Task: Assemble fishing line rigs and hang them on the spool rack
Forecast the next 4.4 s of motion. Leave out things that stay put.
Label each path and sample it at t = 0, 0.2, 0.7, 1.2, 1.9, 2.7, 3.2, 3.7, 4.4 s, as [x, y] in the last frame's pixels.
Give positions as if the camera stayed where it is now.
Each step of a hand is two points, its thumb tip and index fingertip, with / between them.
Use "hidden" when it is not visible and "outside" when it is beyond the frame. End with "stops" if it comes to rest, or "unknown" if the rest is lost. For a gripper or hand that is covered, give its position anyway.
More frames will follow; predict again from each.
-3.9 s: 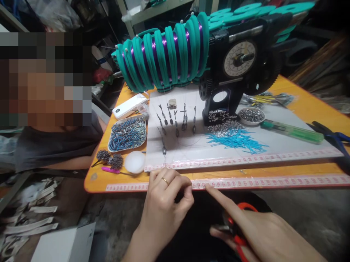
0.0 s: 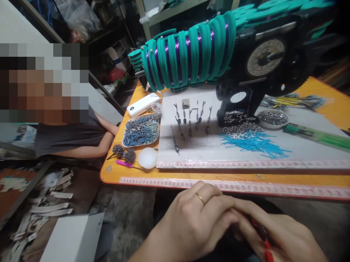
red-handled scissors: hidden [256, 234] [270, 232] [254, 227] [248, 212] [250, 210] [252, 211] [244, 223] [235, 238]
thin purple fishing line: hidden hidden [223, 190] [219, 183] [208, 185] [208, 185] [209, 185] [215, 196] [215, 204]
left hand: [233, 213]/[235, 207] [220, 201]/[223, 199] [213, 185]/[215, 189] [213, 183]/[217, 186] [199, 184]/[203, 187] [198, 183]/[203, 186] [198, 183]/[201, 188] [203, 195]/[212, 200] [202, 202]/[211, 204]

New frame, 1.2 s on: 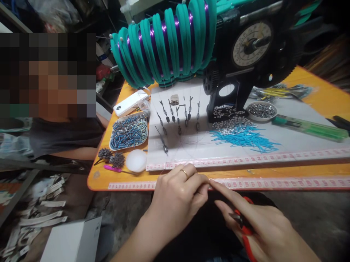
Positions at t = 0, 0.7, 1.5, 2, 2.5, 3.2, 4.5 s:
red-handled scissors: [244, 227] [239, 209] [240, 208] [243, 209] [236, 222] [227, 236] [226, 239]
thin purple fishing line: [209, 182] [198, 185] [199, 185] [199, 185] [205, 197] [205, 207] [207, 207]
left hand: [204, 183]/[207, 185] [189, 185]/[194, 187] [188, 184]/[193, 186] [188, 184]/[192, 189] [193, 197]/[201, 203] [193, 205]/[200, 208] [194, 205]/[202, 213]
right hand: [227, 211]/[213, 184] [217, 220]/[205, 188] [232, 219]/[210, 186] [241, 220]/[210, 186] unknown

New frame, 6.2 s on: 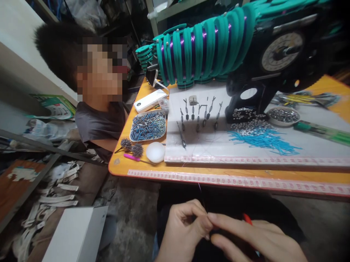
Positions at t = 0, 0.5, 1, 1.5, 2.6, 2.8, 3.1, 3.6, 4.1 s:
red-handled scissors: hidden hidden [281, 222] [262, 227] [259, 207] [260, 207] [260, 207] [263, 206] [241, 234]
thin purple fishing line: [206, 210] [236, 210] [236, 196] [227, 180] [216, 178] [216, 178] [215, 178] [217, 177] [225, 190]
left hand: [213, 219]/[209, 238] [241, 238]/[236, 227] [229, 195]/[233, 197] [222, 177]/[221, 180] [209, 178]/[212, 181] [208, 177]/[212, 181] [207, 177]/[211, 181] [206, 176]/[210, 181] [211, 189]/[221, 194]

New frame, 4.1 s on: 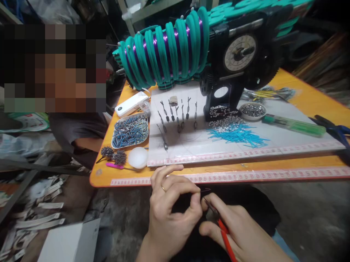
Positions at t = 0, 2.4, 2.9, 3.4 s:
red-handled scissors: [223, 229] hidden [307, 104] hidden

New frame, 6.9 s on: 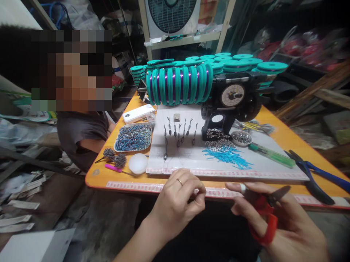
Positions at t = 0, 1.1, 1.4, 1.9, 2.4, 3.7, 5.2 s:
red-handled scissors: hidden [221, 213] [231, 224] [222, 223] [219, 220] [215, 206] [215, 238]
thin purple fishing line: [207, 192] [198, 195] [198, 193] [200, 191] [201, 188] [189, 190] [196, 196]
left hand: [199, 187]/[205, 195] [190, 188]/[191, 193] [190, 186]/[192, 192] [192, 185]/[194, 190] [195, 185]/[196, 189] [182, 188]/[187, 190] [185, 195]/[190, 198]

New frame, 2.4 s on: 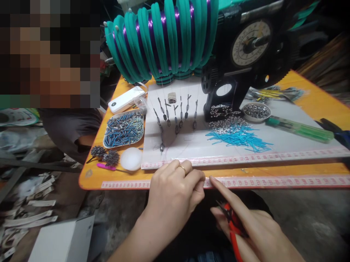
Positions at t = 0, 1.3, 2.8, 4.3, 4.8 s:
red-handled scissors: [232, 225] [225, 201] [228, 239] hidden outside
thin purple fishing line: [207, 180] [193, 183] [200, 195] hidden hidden
left hand: [199, 178]/[200, 182] [184, 182]/[189, 184] [188, 193]/[194, 199] [196, 208]/[198, 185] outside
right hand: [226, 216]/[217, 180] [212, 211]/[201, 183] [212, 233]/[209, 213] unknown

